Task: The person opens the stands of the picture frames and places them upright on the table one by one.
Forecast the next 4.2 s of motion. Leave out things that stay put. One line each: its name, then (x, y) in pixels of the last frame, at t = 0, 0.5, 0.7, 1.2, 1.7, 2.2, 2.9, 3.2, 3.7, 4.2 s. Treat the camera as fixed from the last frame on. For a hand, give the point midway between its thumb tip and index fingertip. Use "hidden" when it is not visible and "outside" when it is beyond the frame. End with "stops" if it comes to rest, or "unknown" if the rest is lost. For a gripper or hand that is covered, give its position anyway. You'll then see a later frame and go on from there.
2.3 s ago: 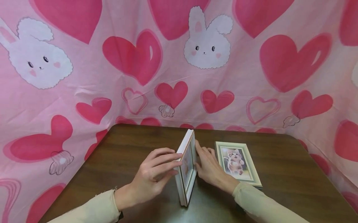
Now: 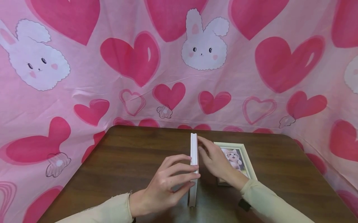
left hand: (199, 184) (200, 184) (200, 184) (183, 165) (191, 179) stops

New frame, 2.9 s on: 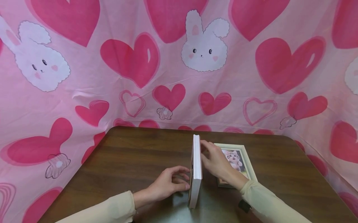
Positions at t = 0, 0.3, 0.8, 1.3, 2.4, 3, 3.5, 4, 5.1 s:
white picture frame with plant print: (196, 168) (196, 169) (195, 169) (195, 169) (195, 168) (196, 169) (195, 169) (193, 168) (184, 168)
left hand: (190, 181) (191, 182) (191, 183) (191, 183) (186, 180) (185, 180) (184, 179) (182, 179) (176, 174)
right hand: (197, 150) (197, 150) (196, 150) (196, 150) (196, 150) (196, 151) (195, 150) (195, 150) (190, 149)

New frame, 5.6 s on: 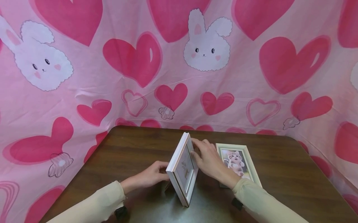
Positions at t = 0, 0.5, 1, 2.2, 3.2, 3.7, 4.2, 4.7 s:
left hand: (176, 175) (176, 175) (176, 174) (175, 171) (165, 167) (169, 171) (171, 171) (171, 174)
right hand: (189, 148) (188, 147) (188, 147) (191, 150) (192, 153) stops

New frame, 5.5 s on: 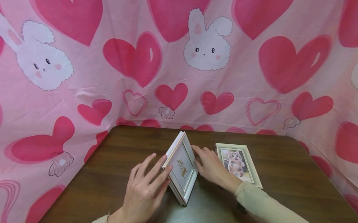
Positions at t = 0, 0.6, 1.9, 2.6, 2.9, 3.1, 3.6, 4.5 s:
white picture frame with plant print: (181, 167) (182, 167) (180, 167) (180, 166) (180, 165) (180, 165) (179, 163) (178, 160)
left hand: (171, 175) (171, 176) (166, 173) (165, 170) (165, 169) (165, 168) (164, 163) (162, 157)

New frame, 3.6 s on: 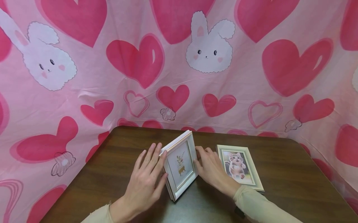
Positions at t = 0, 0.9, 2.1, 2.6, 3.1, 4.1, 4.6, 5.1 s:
white picture frame with plant print: (180, 164) (180, 161) (178, 157) (178, 156) (177, 154) (175, 153) stops
left hand: (166, 165) (164, 158) (160, 147) (161, 144) (161, 140) (160, 138) unknown

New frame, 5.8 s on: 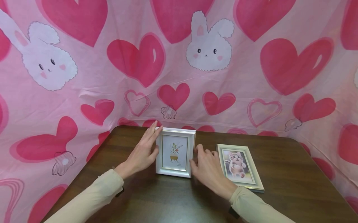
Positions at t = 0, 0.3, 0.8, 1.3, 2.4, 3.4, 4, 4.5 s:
left hand: (160, 138) (158, 137) (154, 135) (150, 137) (186, 165) (201, 171) (204, 169) (210, 167)
right hand: (193, 158) (194, 158) (195, 157) (198, 158) (203, 167) (211, 172) (214, 173) (219, 171)

